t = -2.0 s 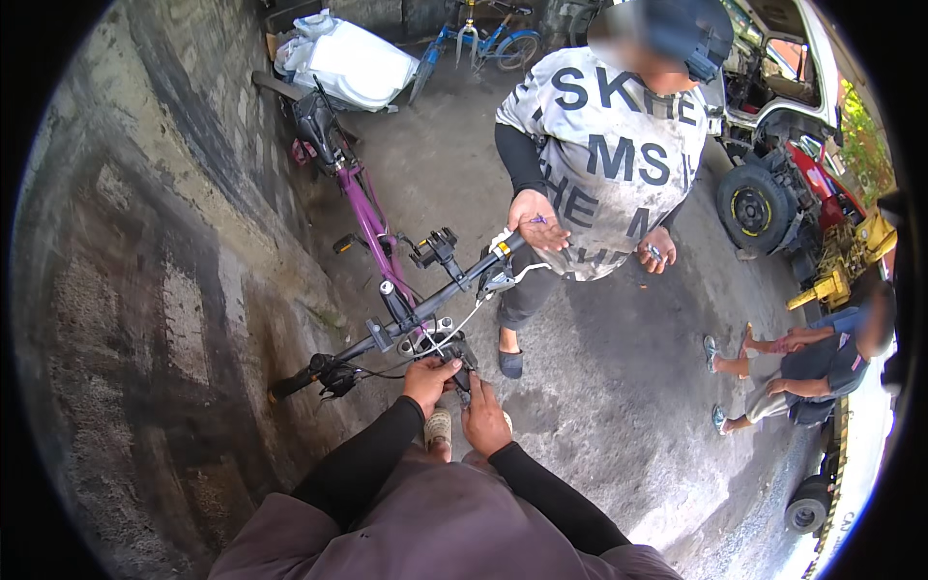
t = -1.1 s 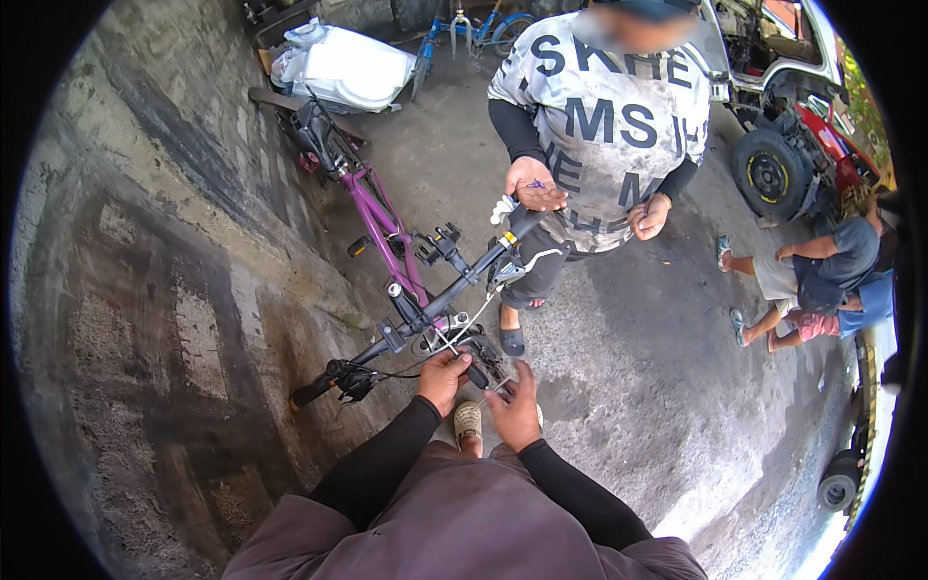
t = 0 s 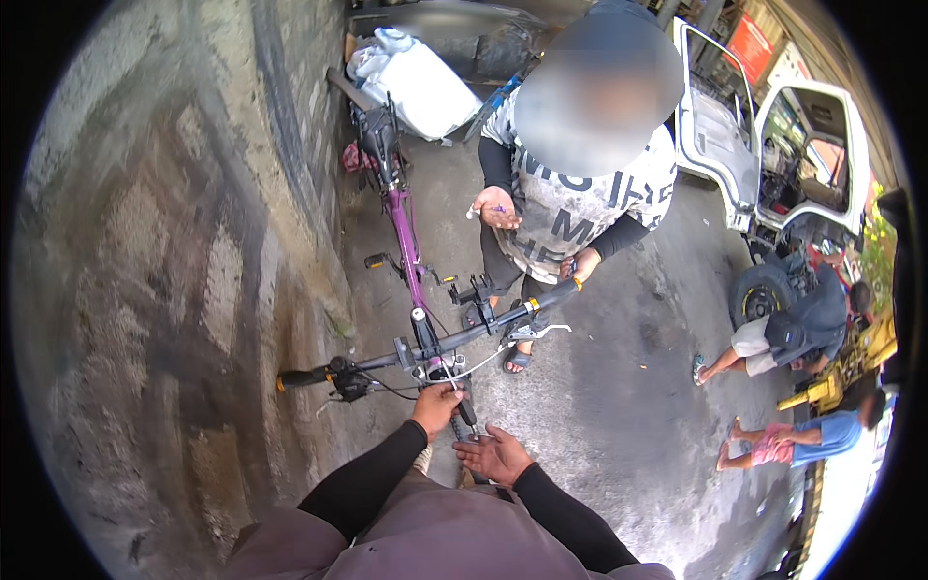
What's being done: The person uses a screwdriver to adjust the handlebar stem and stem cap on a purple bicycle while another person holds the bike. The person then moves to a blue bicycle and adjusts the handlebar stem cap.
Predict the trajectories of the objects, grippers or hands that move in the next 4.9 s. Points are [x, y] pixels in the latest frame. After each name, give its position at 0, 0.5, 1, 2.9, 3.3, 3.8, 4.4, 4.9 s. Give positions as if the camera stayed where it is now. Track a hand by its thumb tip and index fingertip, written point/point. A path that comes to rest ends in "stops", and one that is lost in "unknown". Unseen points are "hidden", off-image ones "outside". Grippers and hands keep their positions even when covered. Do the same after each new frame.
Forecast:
left hand: [459, 393]/[464, 389] [449, 393]/[446, 393] [445, 388]/[448, 384] [469, 433]/[460, 425] [468, 421]/[459, 418] [474, 424]/[451, 423] [464, 433]/[442, 432] [446, 416]/[448, 410]
right hand: [482, 428]/[463, 434] [449, 436]/[462, 414] [451, 431]/[456, 414] [460, 398]/[456, 399] [449, 393]/[446, 394] [446, 390]/[451, 389] [449, 390]/[449, 391] [440, 358]/[441, 363]

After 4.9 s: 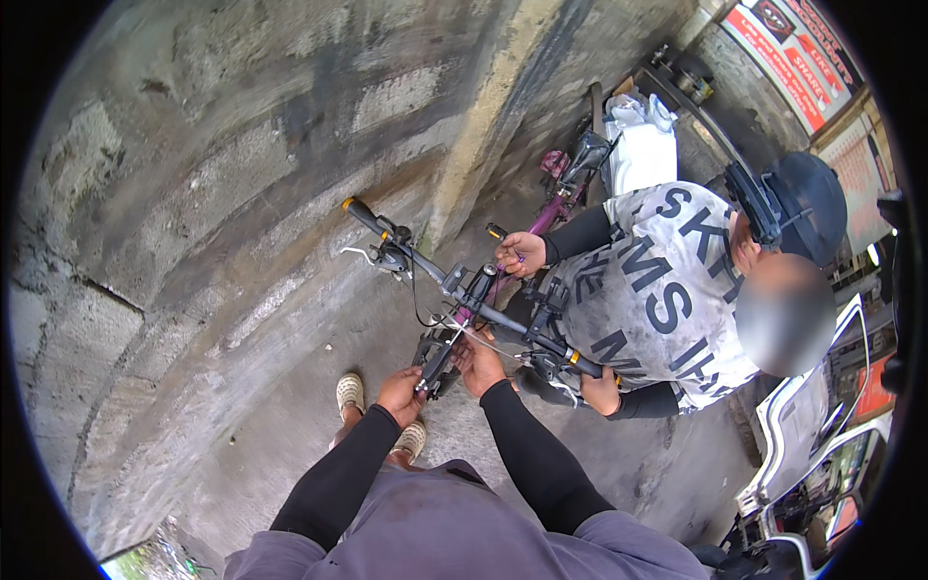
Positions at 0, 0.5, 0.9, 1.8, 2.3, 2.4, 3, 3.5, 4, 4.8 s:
black-handled screwdriver: [434, 368] [441, 362] [439, 362] [408, 404] [438, 389] [430, 393] [439, 379] [434, 386] [441, 356] [441, 359]
left hand: [420, 369]/[426, 368] [434, 378]/[433, 380] [438, 384]/[426, 389] [401, 423]/[394, 413] [426, 412]/[425, 398] [421, 415]/[417, 401] [438, 395]/[430, 379] [436, 405]/[428, 391] [439, 374]/[433, 358] [435, 370]/[424, 352]
right hand: [469, 328]/[464, 332] [471, 316]/[463, 315] [467, 319]/[461, 318] [447, 374]/[442, 367] [491, 314]/[487, 313] [514, 291]/[513, 291] [453, 360]/[450, 362] [440, 368]/[435, 370] [451, 340]/[443, 340] [453, 336]/[447, 337]

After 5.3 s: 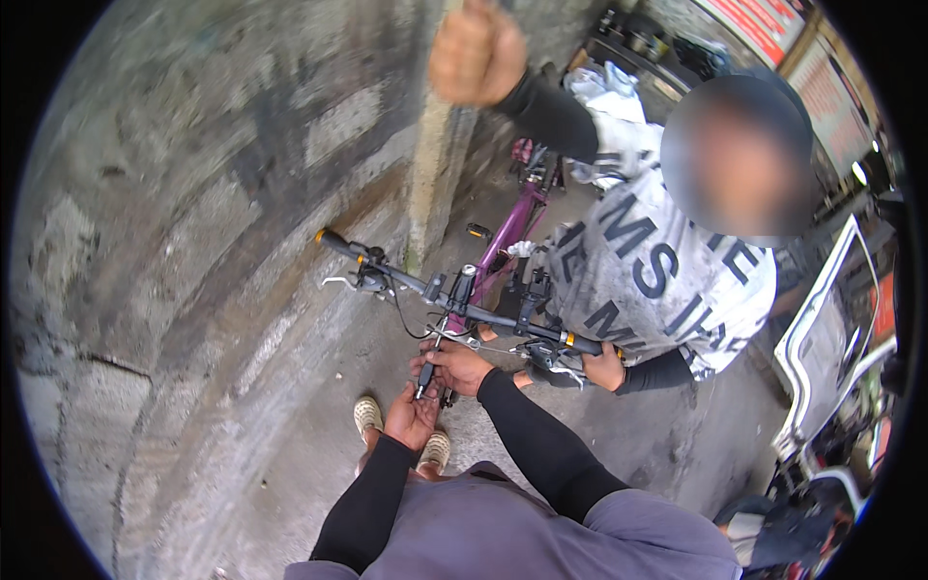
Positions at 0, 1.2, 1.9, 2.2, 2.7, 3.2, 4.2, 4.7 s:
left hand: [403, 381]/[424, 384] [396, 388]/[401, 387] [422, 401]/[417, 371] [417, 399]/[409, 371] [395, 381]/[408, 386] [403, 392]/[412, 390] [399, 392]/[395, 384] [422, 406]/[396, 377]

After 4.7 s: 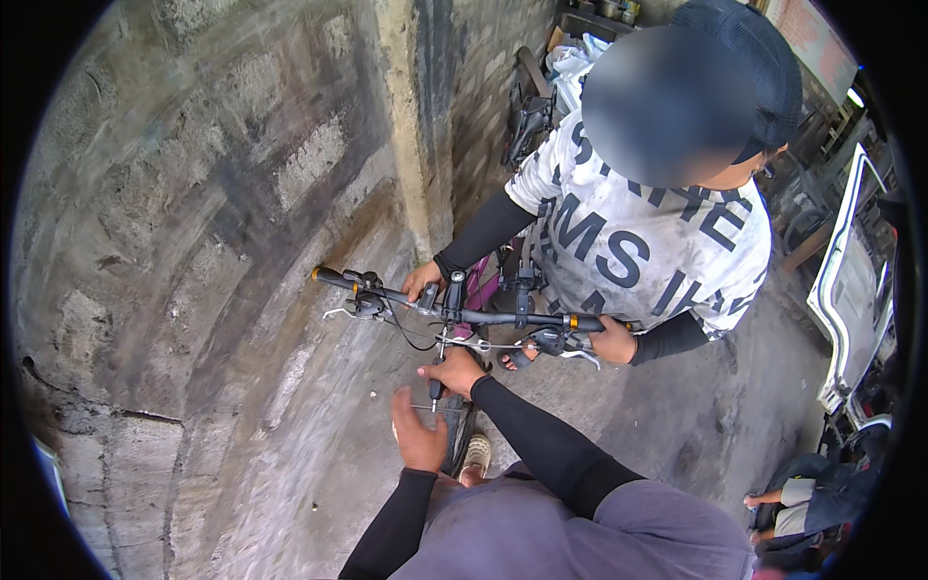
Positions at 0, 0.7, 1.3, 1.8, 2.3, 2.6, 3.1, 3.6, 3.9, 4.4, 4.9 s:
left hand: [436, 415]/[407, 391] [423, 406]/[435, 405] [420, 406]/[422, 404] [426, 408]/[427, 401] [429, 409]/[420, 402] [419, 405]/[426, 404] [415, 401]/[426, 403] [418, 400]/[431, 402] [428, 411]/[421, 403] [422, 406]/[434, 408] [432, 410]/[412, 393]

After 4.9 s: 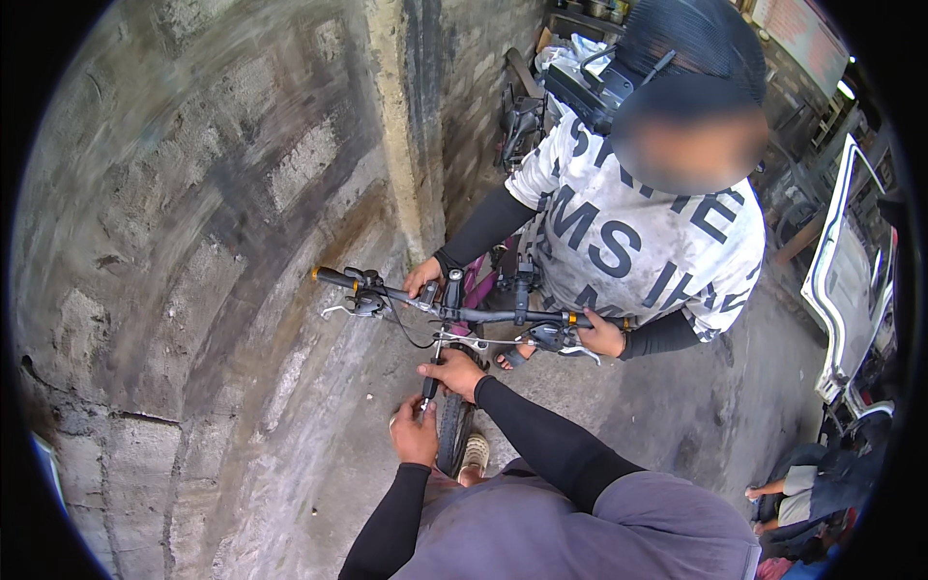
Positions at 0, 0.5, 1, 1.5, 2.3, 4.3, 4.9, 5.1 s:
black-handled screwdriver: [431, 383] [425, 379] [432, 412] [430, 445] [443, 444] [347, 318] [360, 336] [369, 330]
left hand: [429, 408]/[409, 392] [418, 400]/[420, 403] [415, 423]/[424, 423] [414, 455]/[419, 449] [444, 457]/[442, 455] [371, 302]/[353, 308] [373, 314]/[378, 318] [372, 308]/[380, 313]
right hand: [421, 366]/[430, 368] [442, 328]/[439, 328] [449, 353]/[443, 349] [463, 392]/[455, 392] [472, 404]/[473, 403] [579, 353]/[579, 350] [455, 286]/[460, 283] [482, 328]/[489, 315]

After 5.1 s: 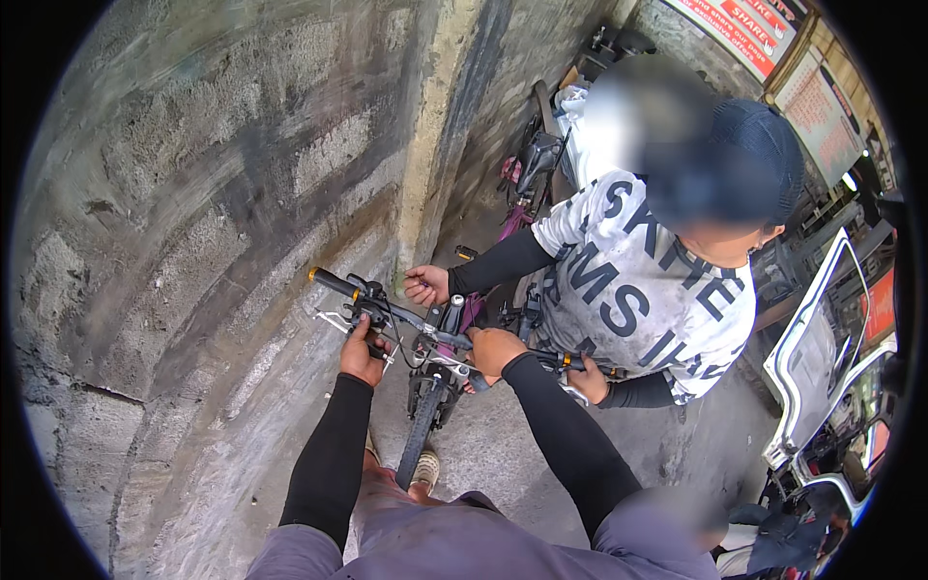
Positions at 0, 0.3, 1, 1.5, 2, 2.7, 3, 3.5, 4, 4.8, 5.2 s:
black-handled screwdriver: [355, 336] [349, 345] [348, 409] [355, 424] [338, 440] [342, 476] [345, 476] [336, 487] [338, 489] [335, 487] [338, 475]
black handlebar with orange-tipped grips: [442, 336] [434, 339] [421, 395] [424, 404] [414, 411] [413, 414] [411, 412] [413, 413] [413, 429] [421, 434] [419, 438]
left hand: [362, 314]/[369, 321] [357, 327]/[362, 331] [353, 384]/[359, 396] [366, 400]/[364, 402] [356, 429]/[348, 423] [355, 469]/[350, 462] [360, 470]/[355, 464] [351, 482]/[349, 477] [352, 485]/[349, 478] [351, 482]/[345, 475] [354, 475]/[350, 465]
right hand: [470, 355]/[478, 344] [466, 361]/[467, 349] [449, 400]/[450, 392] [454, 410]/[453, 402] [448, 420]/[446, 413] [443, 431]/[448, 420] [440, 428]/[445, 416] [439, 433]/[447, 423] [437, 435]/[443, 426] [436, 446]/[445, 437] [443, 445]/[449, 435]

